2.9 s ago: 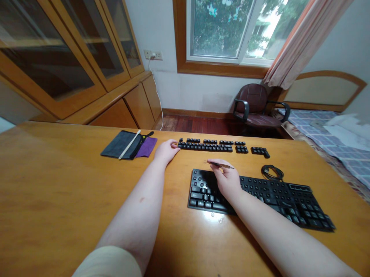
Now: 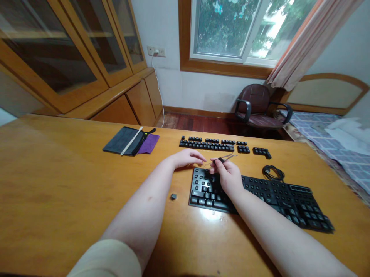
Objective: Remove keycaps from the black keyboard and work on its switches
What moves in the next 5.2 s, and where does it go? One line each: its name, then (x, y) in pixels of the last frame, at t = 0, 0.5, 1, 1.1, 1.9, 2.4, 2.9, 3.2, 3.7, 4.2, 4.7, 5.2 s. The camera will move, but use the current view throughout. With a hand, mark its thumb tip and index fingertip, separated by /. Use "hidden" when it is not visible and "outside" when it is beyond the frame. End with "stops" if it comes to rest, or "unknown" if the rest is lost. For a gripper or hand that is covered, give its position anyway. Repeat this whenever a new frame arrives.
metal tweezers: (223, 159) (219, 163) (217, 164) stops
wide black keycap: (173, 197) (173, 197) (179, 192) (179, 191) (186, 157) (183, 154) (181, 151) (183, 150) stops
left hand: (203, 163)/(207, 162) (195, 145)/(198, 146) (174, 208)/(181, 201) (177, 193)/(181, 192) (185, 157)/(188, 152) (183, 156)/(190, 155) (182, 151)/(185, 150) (181, 150)/(182, 147) (181, 150)/(181, 147) (181, 149)/(182, 148) (181, 150)/(179, 144) (180, 150)/(179, 143)
right hand: (217, 161)/(210, 162) (212, 165)/(207, 165) (211, 166)/(205, 166) stops

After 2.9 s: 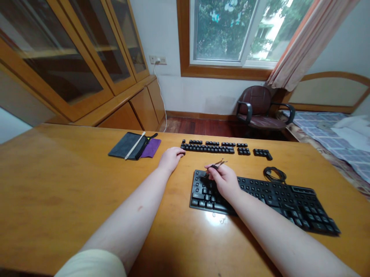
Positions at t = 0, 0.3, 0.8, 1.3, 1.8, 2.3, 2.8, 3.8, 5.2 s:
metal tweezers: (216, 165) (216, 166) (215, 166) (215, 165) (215, 165) (215, 165) (215, 166) (210, 170) (226, 170)
left hand: (182, 154)/(186, 153) (181, 153)/(183, 150) (181, 153)/(182, 151) (182, 153)/(182, 151) (181, 153)/(180, 147) (181, 153)/(180, 147) (181, 153)/(180, 147) (207, 177)/(211, 173) (206, 178)/(214, 172)
right hand: (210, 168)/(205, 168) (210, 168)/(205, 168) (209, 168)/(205, 168) (209, 169)/(204, 169) (209, 169)/(204, 169) (209, 169)/(204, 169) (209, 169)/(204, 169) (206, 174)/(208, 186) (215, 163)/(215, 175)

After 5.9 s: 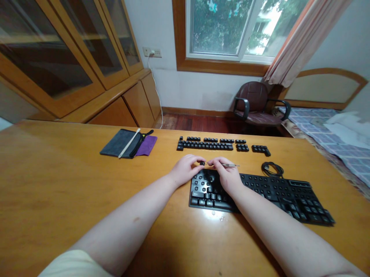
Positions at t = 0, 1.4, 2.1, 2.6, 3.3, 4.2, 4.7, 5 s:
small black keycap: (202, 163) (191, 161) (191, 159) (188, 148) (188, 153) (185, 150) stops
left hand: (203, 167)/(206, 162) (194, 161)/(197, 160) (192, 162)/(193, 159) (190, 150)/(190, 147) (191, 156)/(191, 153) (188, 152)/(187, 150) stops

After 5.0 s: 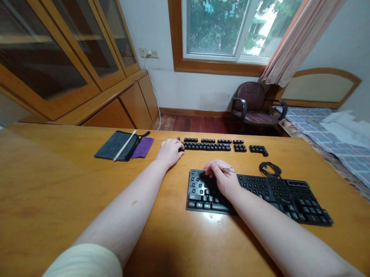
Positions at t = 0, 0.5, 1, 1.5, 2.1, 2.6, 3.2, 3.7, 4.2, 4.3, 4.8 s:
metal tweezers: (224, 170) (224, 170) (224, 170) (224, 171) (224, 170) (225, 171) (231, 166) (218, 169) (213, 178) (211, 185) (216, 181)
left hand: (184, 153)/(183, 150) (184, 153)/(183, 149) (185, 153)/(182, 147) (185, 153)/(182, 147) (185, 153)/(182, 149) (176, 136)/(176, 138) (210, 208)/(208, 176) (204, 209)/(204, 175) (205, 208)/(208, 176) stops
right hand: (212, 164)/(207, 173) (212, 164)/(207, 173) (212, 164)/(207, 174) (212, 164)/(207, 173) (212, 164)/(207, 174) (212, 164)/(207, 173) (217, 163)/(212, 170) (203, 175)/(208, 179) (199, 190)/(202, 189) (199, 196)/(202, 193) (203, 184)/(202, 187)

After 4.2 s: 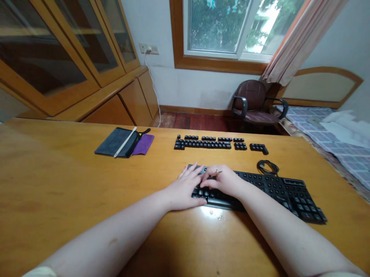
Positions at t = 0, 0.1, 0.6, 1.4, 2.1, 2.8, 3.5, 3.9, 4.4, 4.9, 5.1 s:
metal tweezers: (214, 175) (212, 182) (217, 178) (217, 167) (216, 171) (216, 174) (222, 170) stops
small black keycap: hidden hidden hidden (195, 173) (194, 170) (188, 169) (189, 159) (189, 154) (187, 151) (186, 149) (185, 148)
left hand: (205, 205)/(208, 173) (206, 205)/(209, 174) (207, 203)/(209, 172) (200, 177)/(202, 169) (198, 174)/(198, 168) (196, 170)/(196, 165) (189, 145)/(193, 142) (191, 158)/(193, 155) (190, 155)/(191, 152) (188, 152)/(188, 149) (187, 151)/(188, 148)
right hand: (200, 186)/(203, 186) (200, 193)/(202, 189) (203, 181)/(203, 184) (205, 169)/(203, 171) (203, 174)/(198, 173) (202, 176)/(198, 175) (209, 167)/(205, 168) stops

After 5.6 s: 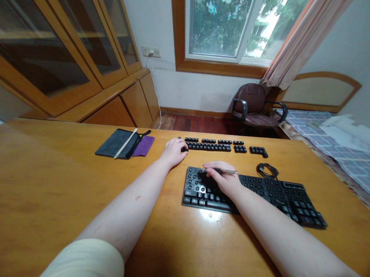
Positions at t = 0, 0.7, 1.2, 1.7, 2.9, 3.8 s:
left hand: (187, 152)/(187, 150) (187, 151)/(188, 147) (187, 152)/(188, 145) (172, 137)/(173, 133) (188, 152)/(183, 135) (187, 152)/(187, 143)

